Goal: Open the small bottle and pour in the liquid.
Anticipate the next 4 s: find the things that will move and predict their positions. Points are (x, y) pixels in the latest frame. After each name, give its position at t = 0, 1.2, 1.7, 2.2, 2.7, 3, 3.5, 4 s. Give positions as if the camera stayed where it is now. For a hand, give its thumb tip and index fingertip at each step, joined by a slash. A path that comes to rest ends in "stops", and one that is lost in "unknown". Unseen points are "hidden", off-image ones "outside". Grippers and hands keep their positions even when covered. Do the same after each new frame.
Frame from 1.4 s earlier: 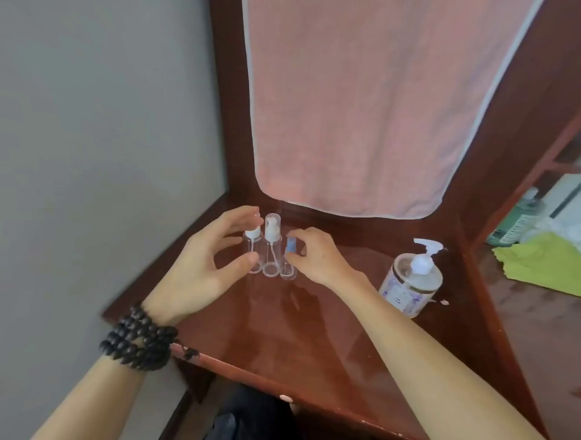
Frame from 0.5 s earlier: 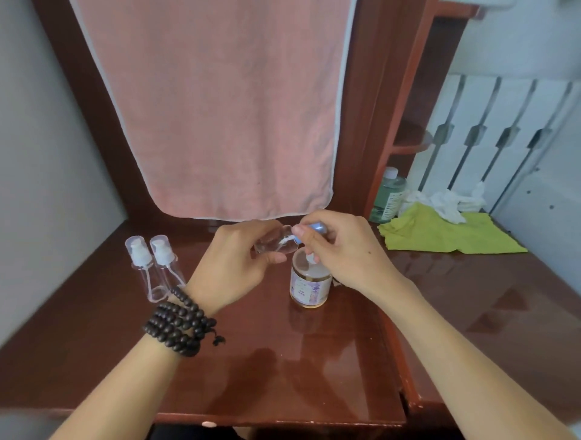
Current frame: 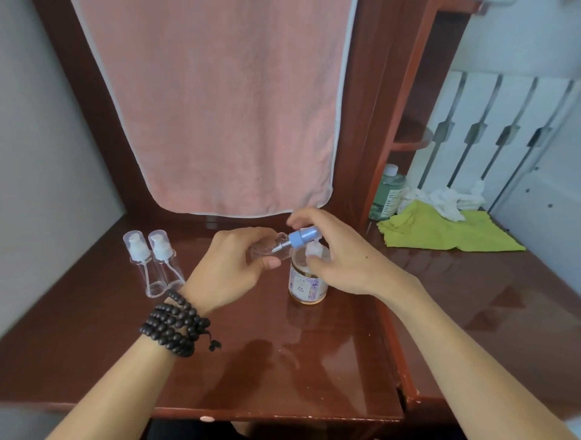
small clear spray bottle: (270, 248) (248, 240) (250, 244) (263, 249) (286, 238) (291, 237) stops
blue spray cap with tube: (304, 236) (301, 310) (303, 313) (309, 319) stops
left hand: (277, 259)/(279, 235) (249, 252)/(244, 234) (252, 257)/(250, 244) (265, 262)/(261, 249) (287, 247)/(287, 228) (290, 245)/(297, 224) (291, 245)/(297, 230) (288, 244)/(298, 230)
right hand: (302, 254)/(287, 230) (300, 310)/(310, 310) (297, 311)/(307, 307) (302, 296)/(319, 299) (328, 205)/(326, 211) (314, 205)/(314, 218) (320, 201)/(318, 207) (318, 204)/(316, 198)

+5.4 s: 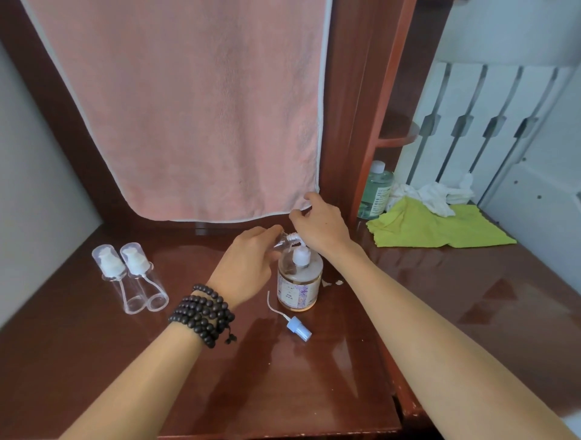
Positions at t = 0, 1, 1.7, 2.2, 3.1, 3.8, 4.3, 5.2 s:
right hand: (297, 208)/(303, 195) (297, 216)/(301, 202) (304, 227)/(301, 206) (305, 227)/(301, 202) (306, 215)/(305, 200) (308, 220)/(304, 210) (307, 216)/(300, 218) (304, 211)/(297, 224)

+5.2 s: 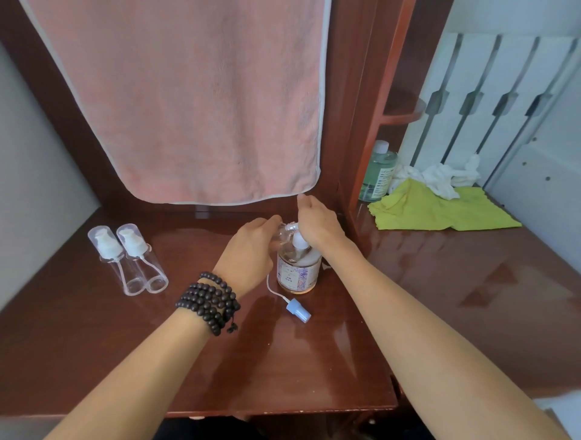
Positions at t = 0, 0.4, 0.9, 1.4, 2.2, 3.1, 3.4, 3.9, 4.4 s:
right hand: (305, 193)/(297, 206) (306, 186)/(299, 198) (305, 189)/(297, 204) (309, 191)/(298, 205) (304, 195)/(297, 206) (306, 199)/(299, 188) (304, 187)/(300, 182) (300, 189)/(302, 185) (301, 189)/(296, 196)

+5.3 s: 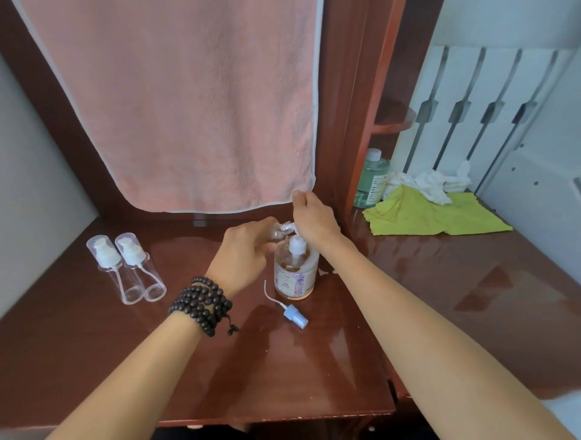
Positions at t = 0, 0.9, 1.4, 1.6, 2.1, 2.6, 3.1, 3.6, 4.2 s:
small clear spray bottle: (277, 232) (277, 236) (264, 238) (256, 240) (218, 268) (212, 271) (229, 269) (251, 261) (259, 265)
blue spray cap with tube: (295, 316) (295, 316) (295, 316) (295, 316) (294, 324) (285, 260) (287, 245) (283, 232) (287, 245)
left hand: (271, 243)/(278, 229) (269, 248)/(275, 233) (266, 247)/(271, 231) (261, 243)/(263, 228) (235, 262)/(223, 242) (229, 268)/(219, 250) (241, 270)/(235, 251) (264, 266)/(263, 240) (277, 268)/(272, 240)
right hand: (300, 191)/(296, 203) (302, 196)/(296, 208) (297, 184)/(297, 203) (299, 184)/(297, 199) (274, 305)/(283, 300) (282, 273)/(286, 260) (290, 247)/(286, 247) (285, 242)/(275, 228) (268, 236)/(283, 224)

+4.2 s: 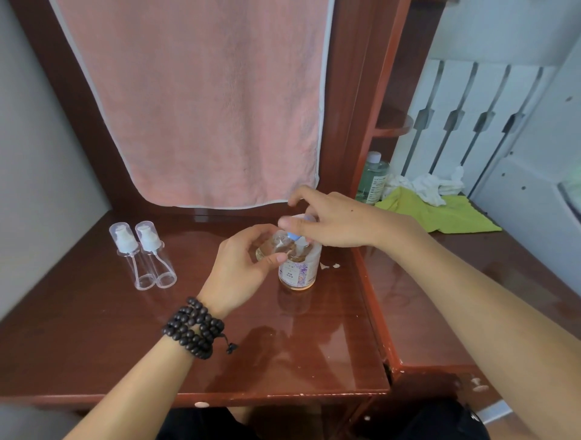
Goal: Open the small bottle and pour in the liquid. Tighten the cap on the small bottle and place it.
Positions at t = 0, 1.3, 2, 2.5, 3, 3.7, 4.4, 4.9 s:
small clear spray bottle: (272, 246) (268, 247) (241, 248) (195, 270) stops
blue spray cap with tube: (295, 233) (294, 229) (250, 221) (196, 247) stops
tall clear travel bottle: (161, 267) (161, 267) (161, 267) (161, 267) (156, 266) (257, 234) (246, 251) (259, 252)
white pump head with tube: (150, 239) (150, 239) (150, 239) (150, 239) (148, 239) (267, 214) (254, 215) (275, 234)
translucent plastic cap: (146, 231) (146, 231) (146, 231) (146, 231) (149, 230) (280, 199) (293, 296) (292, 308)
left hand: (285, 255)/(281, 229) (275, 257)/(282, 232) (210, 244)/(200, 214) (109, 258)/(111, 241) (106, 256)/(106, 237) (255, 241)/(252, 218) (247, 248)/(246, 230) (262, 260)/(259, 237)
right hand: (279, 224)/(291, 215) (285, 234)/(291, 235) (243, 232)/(249, 232) (194, 260)/(204, 258) (141, 236)/(153, 232) (256, 202)/(274, 205) (293, 307)/(289, 295) (273, 226)/(283, 231)

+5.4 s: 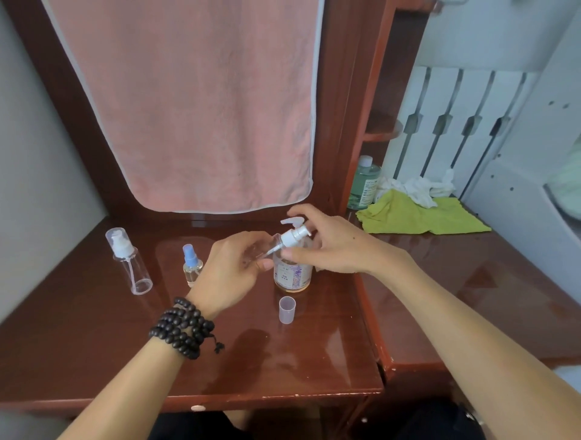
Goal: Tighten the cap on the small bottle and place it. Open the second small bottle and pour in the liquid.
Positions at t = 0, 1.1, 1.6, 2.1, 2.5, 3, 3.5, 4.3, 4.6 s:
tall clear travel bottle: (263, 253) (222, 231) (242, 244) (258, 238) (272, 225) (273, 230) (274, 231) (275, 231) (276, 226)
white pump head with tube: (294, 236) (327, 268) (312, 306) (311, 318) stops
left hand: (270, 261)/(274, 243) (226, 239)/(219, 222) (244, 254)/(239, 236) (256, 249)/(255, 230) (267, 239)/(274, 216) (266, 243)/(276, 223) (271, 240)/(273, 221) (272, 238)/(276, 218) (272, 233)/(277, 216)
right hand: (283, 248)/(285, 225) (319, 266)/(324, 257) (311, 312)/(312, 297) (327, 214)/(324, 225) (298, 197)/(297, 211) (301, 213)/(292, 213) (298, 211)/(292, 219) (305, 214)/(301, 218) (295, 196)/(296, 205)

